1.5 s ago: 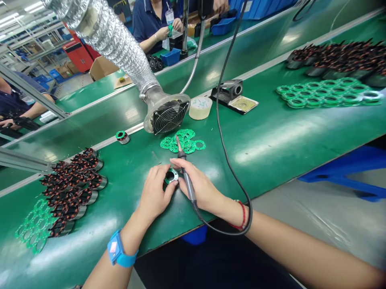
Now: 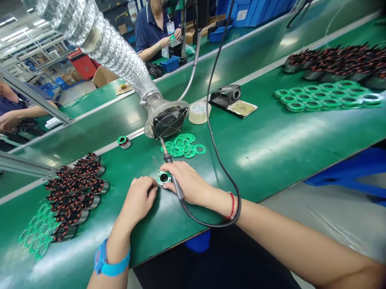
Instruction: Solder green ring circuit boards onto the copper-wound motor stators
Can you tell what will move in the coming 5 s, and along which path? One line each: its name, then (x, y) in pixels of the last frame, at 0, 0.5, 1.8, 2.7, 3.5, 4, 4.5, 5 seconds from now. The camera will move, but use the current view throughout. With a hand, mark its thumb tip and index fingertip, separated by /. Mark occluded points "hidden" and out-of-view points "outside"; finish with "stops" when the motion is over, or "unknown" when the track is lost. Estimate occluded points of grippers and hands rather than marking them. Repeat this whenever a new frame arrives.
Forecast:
soldering iron: (174, 178) (172, 191) (199, 175) (180, 179) (197, 175) (203, 174) (175, 185) (174, 184)
left hand: (155, 188)/(157, 187) (160, 179)/(157, 182) (154, 178)/(154, 181) (156, 183)/(157, 187) (156, 181)/(156, 184) stops
right hand: (164, 185)/(160, 171) (165, 190)/(154, 180) (178, 174)/(172, 166) (168, 181)/(162, 168) (177, 173)/(171, 163) (180, 175)/(175, 175) (170, 184)/(156, 173) (170, 186)/(156, 173)

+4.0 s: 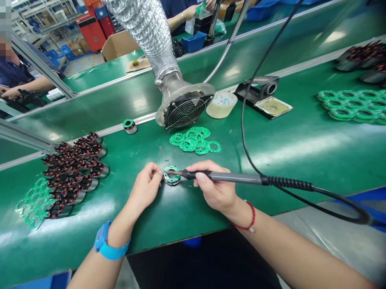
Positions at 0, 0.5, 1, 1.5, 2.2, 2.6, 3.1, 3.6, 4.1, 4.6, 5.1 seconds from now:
soldering iron: (223, 177) (183, 182) (183, 180) (191, 175) (182, 185) (183, 185) (187, 178) (190, 179) (178, 179) (179, 182) (178, 175)
copper-wound motor stator: (172, 177) (171, 176) (171, 178) (175, 173) (170, 181) (169, 181) (170, 179) (169, 179) (166, 176) (162, 175) (163, 172)
green ring circuit board: (172, 174) (171, 174) (171, 175) (176, 170) (171, 178) (170, 178) (171, 176) (169, 175) (166, 174) (162, 172) (163, 170)
left hand: (160, 173)/(160, 176) (159, 173)/(159, 177) (159, 171)/(159, 174) (167, 184)/(166, 187) (164, 180)/(163, 182) (154, 170)/(152, 176) (162, 179)/(162, 183) (162, 183)/(163, 185) (158, 175)/(157, 178) (157, 170)/(156, 174) (156, 161)/(155, 167)
right hand: (194, 173)/(186, 171) (177, 179)/(165, 165) (177, 181)/(164, 165) (180, 174)/(173, 157) (173, 186)/(163, 171) (172, 185)/(163, 170) (171, 185)/(171, 158) (175, 179)/(173, 161) (169, 183)/(160, 165) (170, 181)/(156, 170) (165, 178)/(162, 160)

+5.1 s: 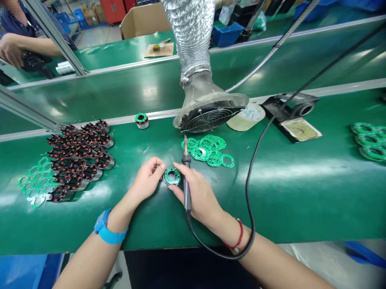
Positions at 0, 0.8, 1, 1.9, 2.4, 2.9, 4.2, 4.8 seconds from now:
soldering iron: (187, 185) (229, 184) (228, 187) (191, 182) (194, 183) (191, 180) (262, 171) (258, 164)
copper-wound motor stator: (172, 177) (171, 169) (170, 170) (169, 175) (170, 179) (181, 180) (156, 99) (106, 112)
green ring circuit board: (172, 175) (170, 166) (170, 167) (168, 172) (169, 178) (185, 181) (161, 90) (108, 104)
left hand: (165, 165)/(163, 170) (165, 167)/(163, 172) (166, 165)/(163, 172) (164, 165)/(164, 168) (176, 179)/(176, 161) (168, 188)/(167, 165) (152, 115)/(146, 108) (115, 116)/(106, 113)
right hand: (173, 184)/(173, 165) (210, 181)/(203, 168) (207, 184)/(200, 175) (174, 182)/(181, 162) (181, 179)/(182, 162) (180, 177)/(180, 161) (243, 157)/(245, 141) (241, 155)/(242, 142)

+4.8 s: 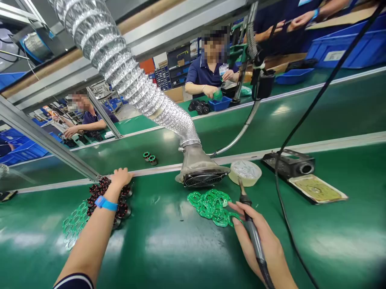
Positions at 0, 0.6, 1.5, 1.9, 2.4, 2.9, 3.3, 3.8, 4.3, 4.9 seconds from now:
soldering iron: (253, 233) (260, 246) (224, 230) (215, 245) (216, 250) outside outside outside (221, 264) (200, 252)
copper-wound motor stator: hidden (133, 204) (170, 236) (175, 236) (180, 238) (185, 236) (187, 238) (187, 239) (181, 237) (185, 244)
green ring circuit board: hidden hidden (215, 221) (204, 237) (201, 237) (204, 238) (204, 238) (204, 238) (202, 238) (194, 248)
left hand: (137, 172)/(132, 169) (138, 208)/(134, 202) (173, 245)/(171, 226) (174, 245)/(179, 228) (182, 251)/(184, 229) (188, 248)/(188, 227) (187, 247)/(191, 229) (187, 246)/(192, 231) (187, 249)/(185, 226) (188, 254)/(188, 236)
right hand: (236, 220)/(235, 207) (236, 224)/(234, 212) (218, 231)/(210, 214) (208, 248)/(199, 228) (209, 244)/(200, 228) (233, 267)/(231, 262) (233, 268)/(230, 264) (235, 269)/(233, 261) (208, 253)/(203, 237) (187, 248)/(185, 228)

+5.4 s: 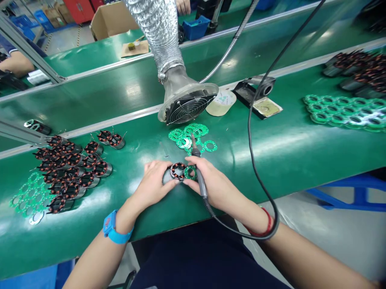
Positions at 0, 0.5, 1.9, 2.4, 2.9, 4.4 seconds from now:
soldering iron: (200, 175) (184, 167) (200, 169) (186, 167) (190, 180) (188, 168)
green ring circuit board: (190, 172) (177, 163) (177, 166) (172, 165) (171, 167) (175, 165)
left hand: (176, 180)/(175, 167) (171, 172)/(174, 158) (182, 175)/(175, 148) (161, 167)/(163, 171) (167, 164)/(165, 168) (165, 167)/(165, 164)
right hand: (187, 179)/(185, 160) (180, 166)/(171, 153) (189, 171)/(184, 156) (173, 172)/(174, 156) (179, 174)/(171, 164) (176, 173)/(172, 155)

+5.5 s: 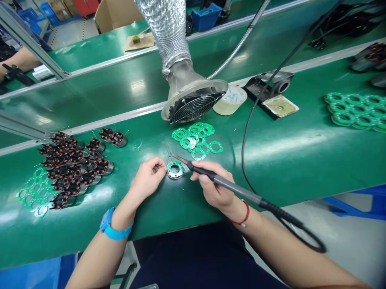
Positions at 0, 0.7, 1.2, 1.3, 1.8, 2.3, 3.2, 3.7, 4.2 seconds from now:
soldering iron: (222, 181) (206, 175) (194, 169) (196, 172) (190, 174) (185, 190) (239, 194) (236, 194) (228, 183)
left hand: (165, 169)/(164, 172) (165, 169)/(163, 171) (171, 178)/(170, 176) (167, 174)/(170, 176) (163, 173)/(164, 176) (169, 170)/(168, 172) (170, 168)/(166, 170) (166, 169)/(164, 172) (165, 168)/(163, 173)
right hand: (197, 175)/(190, 165) (189, 172)/(184, 158) (180, 174)/(179, 155) (181, 173)/(180, 155) (175, 178)/(175, 160) (175, 186)/(167, 173) (211, 188)/(202, 182) (209, 186)/(201, 179) (201, 177)/(195, 170)

